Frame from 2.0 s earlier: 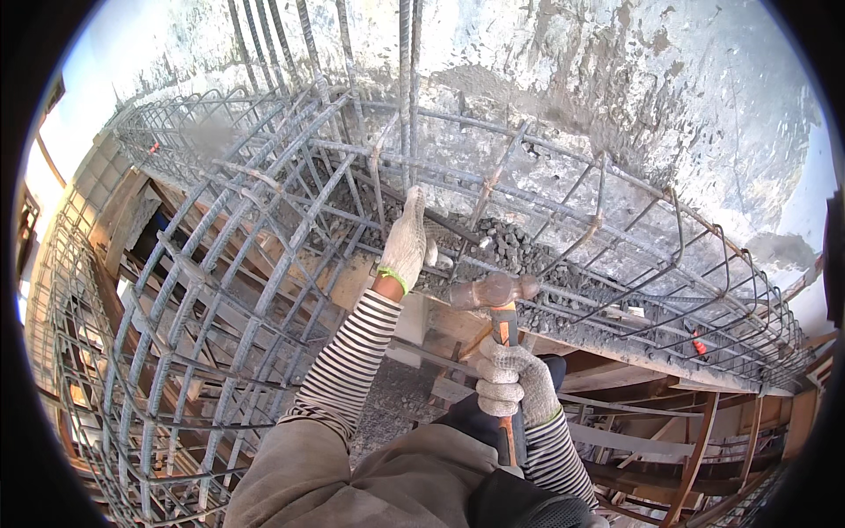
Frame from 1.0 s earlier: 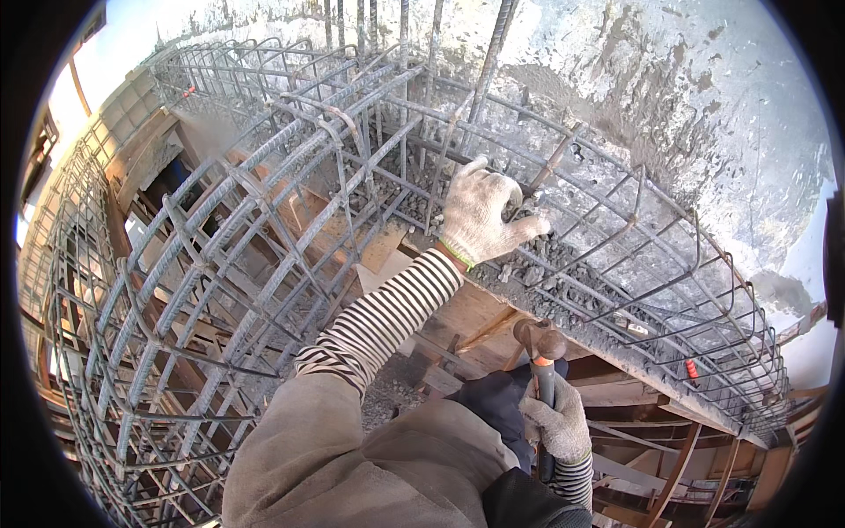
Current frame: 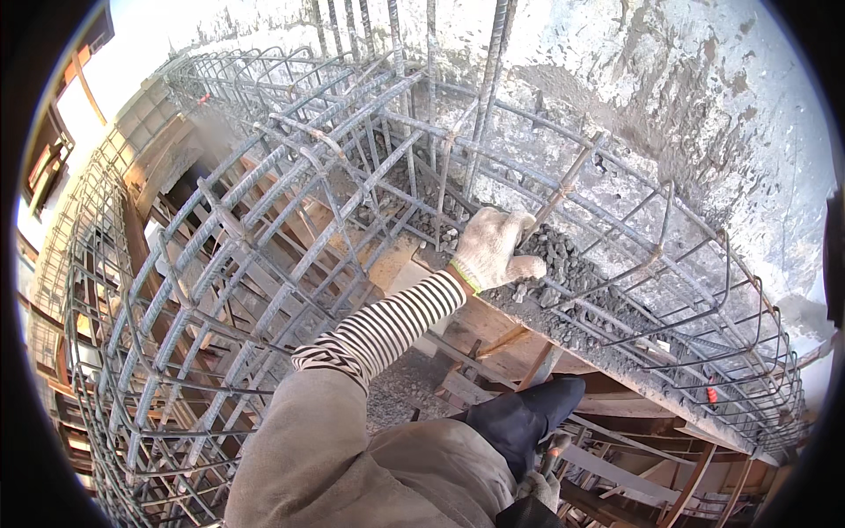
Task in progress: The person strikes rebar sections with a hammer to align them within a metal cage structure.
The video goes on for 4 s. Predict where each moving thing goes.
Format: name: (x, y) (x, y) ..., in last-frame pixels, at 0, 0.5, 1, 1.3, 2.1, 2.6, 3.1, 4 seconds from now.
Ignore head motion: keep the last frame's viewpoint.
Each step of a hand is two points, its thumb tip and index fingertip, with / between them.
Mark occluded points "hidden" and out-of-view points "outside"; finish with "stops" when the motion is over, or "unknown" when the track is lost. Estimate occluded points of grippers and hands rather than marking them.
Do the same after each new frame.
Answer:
hammer with orange and black handle: (553, 457) (563, 458) (572, 469) (559, 465) (570, 465) (550, 461) (553, 464) (544, 388)
dark pointed rebar rod: (459, 199) (459, 199) (493, 228) (481, 228) (481, 228) (469, 205) (483, 184) (470, 223)
left hand: (546, 271)/(525, 224) (537, 278)/(517, 215) (503, 250)/(495, 201) (519, 248)/(507, 199) (517, 254)/(501, 257) (538, 250)/(552, 270) (546, 253)/(562, 253) (539, 399)/(545, 372)
right hand: (531, 472)/(534, 474) (549, 471)/(550, 472) (548, 480)/(546, 485) (543, 478)/(542, 482) (552, 472)/(551, 478) (535, 472)/(534, 476) (544, 471)/(543, 474) (529, 420)/(540, 415)

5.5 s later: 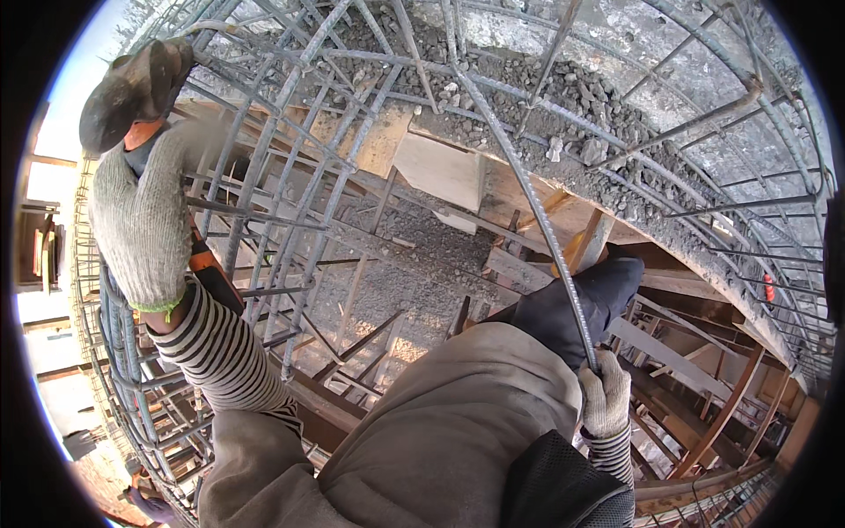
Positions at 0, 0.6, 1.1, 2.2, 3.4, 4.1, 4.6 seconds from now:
hammer with orange and black handle: (152, 158) (114, 215) (125, 211) (156, 176) (177, 157) (173, 169) (198, 140)
dark pointed rebar rod: (536, 205) (465, 211) (415, 128) (421, 161) (458, 167) (440, 198) (413, 126)
left hand: (168, 158)/(165, 133) (136, 175)/(125, 159) (139, 161)/(132, 145) (190, 139)/(170, 125) (211, 133)/(195, 114) (208, 155)/(181, 106) (230, 152)/(161, 93)
right hand: (585, 370)/(586, 370) (546, 344)/(546, 322) (477, 204)/(474, 189) (486, 271)/(482, 243) (511, 301)/(519, 267) (517, 346)/(522, 324) (525, 306)/(527, 307)

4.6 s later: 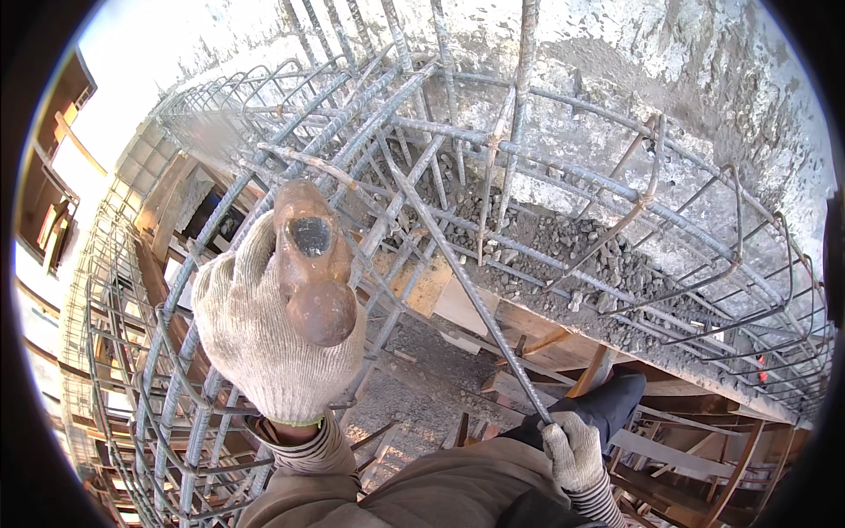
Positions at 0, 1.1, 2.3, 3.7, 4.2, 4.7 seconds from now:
hammer with orange and black handle: (314, 284) (298, 289) (589, 438) (494, 333) (455, 333) (450, 389)
dark pointed rebar rod: (467, 284) (505, 250) (493, 342) (234, 440) (245, 379) (266, 367)
left hand: (339, 300)/(281, 224) (289, 301)/(268, 268) (611, 430)/(609, 402) (225, 452)/(224, 374) (214, 388)/(203, 299) (245, 384)/(216, 313)
right hand: (548, 429)/(547, 430) (589, 372)/(580, 327) (542, 482)/(570, 448) (485, 380)/(488, 362) (458, 378)/(470, 369) (466, 412)/(469, 418)

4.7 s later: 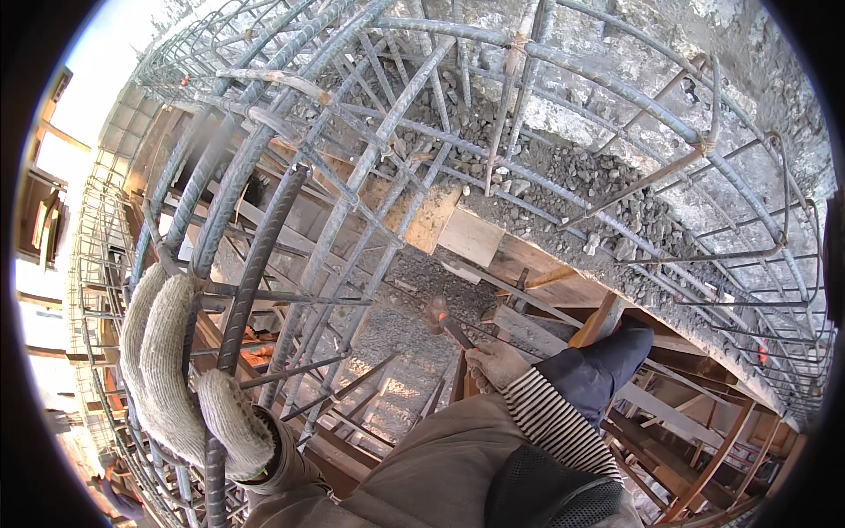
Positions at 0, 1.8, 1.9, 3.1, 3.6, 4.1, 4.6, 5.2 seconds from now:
hammer with orange and black handle: (454, 331) (567, 333) (590, 344) (730, 328) (726, 349) stops
dark pointed rebar rod: (231, 346) (223, 359) (225, 360) (187, 372) (507, 303) (524, 296) (506, 276) (487, 277)
left hand: (206, 374)/(168, 283) (195, 337)/(166, 258) (197, 333)/(168, 251) (152, 417)/(140, 338) (602, 379)/(625, 391) (526, 275)/(540, 279) (489, 256)/(511, 262) (478, 268)/(508, 277)
right hand: (469, 355)/(472, 361) (559, 386)/(576, 374) (580, 392)/(599, 380) (721, 344)/(734, 347) (576, 437)/(590, 420) (580, 393)/(581, 381) (558, 378)/(562, 363) (549, 391)/(555, 365)

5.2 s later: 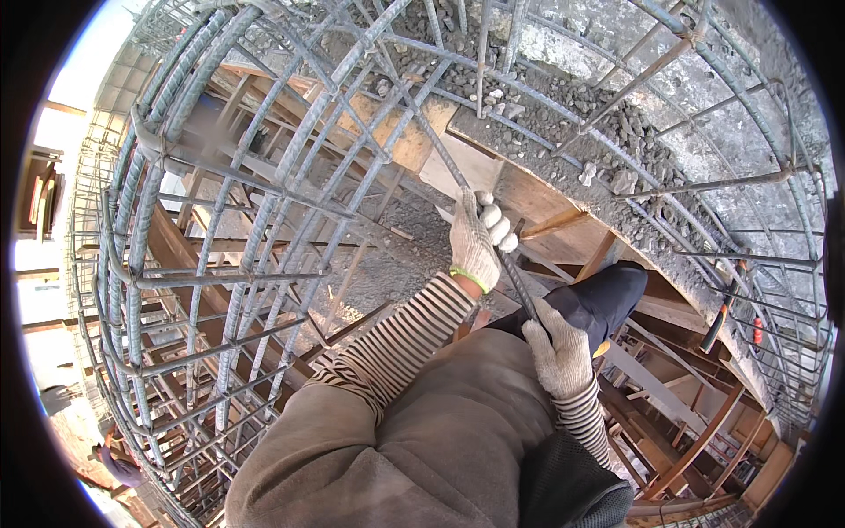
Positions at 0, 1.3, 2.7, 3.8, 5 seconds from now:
dark pointed rebar rod: (469, 198) (479, 231) (490, 175) (493, 184) (445, 134)
left hand: (461, 191)/(491, 200) (479, 212)/(494, 227) (489, 131)/(508, 149) (490, 165)/(507, 179) (426, 148)/(437, 180)
right hand: (535, 326)/(541, 299) (542, 326)/(543, 302) (547, 288)/(539, 252) (525, 308)/(518, 274) (539, 315)/(533, 319)

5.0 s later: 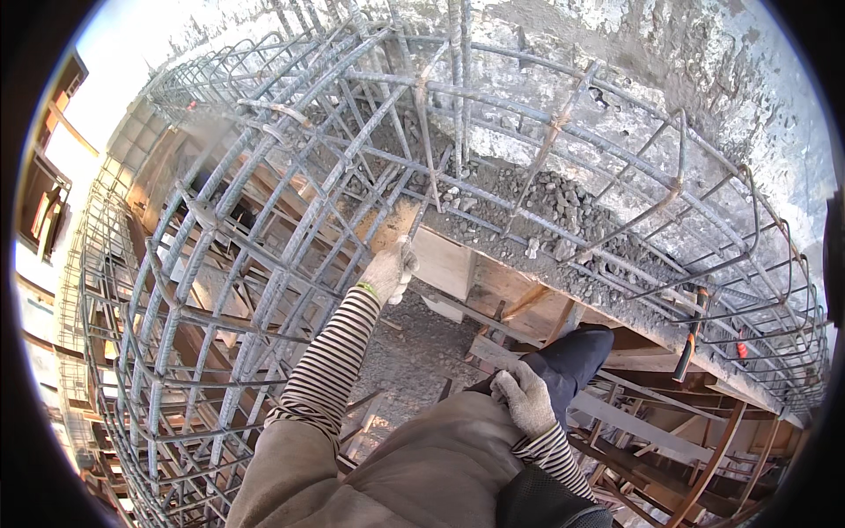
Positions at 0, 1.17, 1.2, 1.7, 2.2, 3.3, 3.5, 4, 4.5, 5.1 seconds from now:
dark pointed rebar rod: (415, 227) (507, 304) (504, 294) (476, 259) (488, 279) (448, 271) (425, 241) (429, 234) (420, 195) (427, 202)
left hand: (400, 240)/(410, 266) (522, 315)/(533, 331) (516, 303)/(527, 320) (487, 264)/(498, 278) (504, 304)/(496, 307) (252, 225)/(261, 226) (264, 222)/(282, 229) (280, 230)/(291, 235) (287, 236)/(295, 240) (286, 234)/(291, 235)
right hand: (503, 373)/(499, 378) (543, 386)/(540, 368) (535, 378)/(533, 359) (501, 337)/(494, 330) (524, 357)/(514, 359) (499, 359)/(495, 346) (468, 323)/(466, 302) (474, 317)/(472, 290) (454, 272)/(454, 246) (464, 268)/(465, 242)

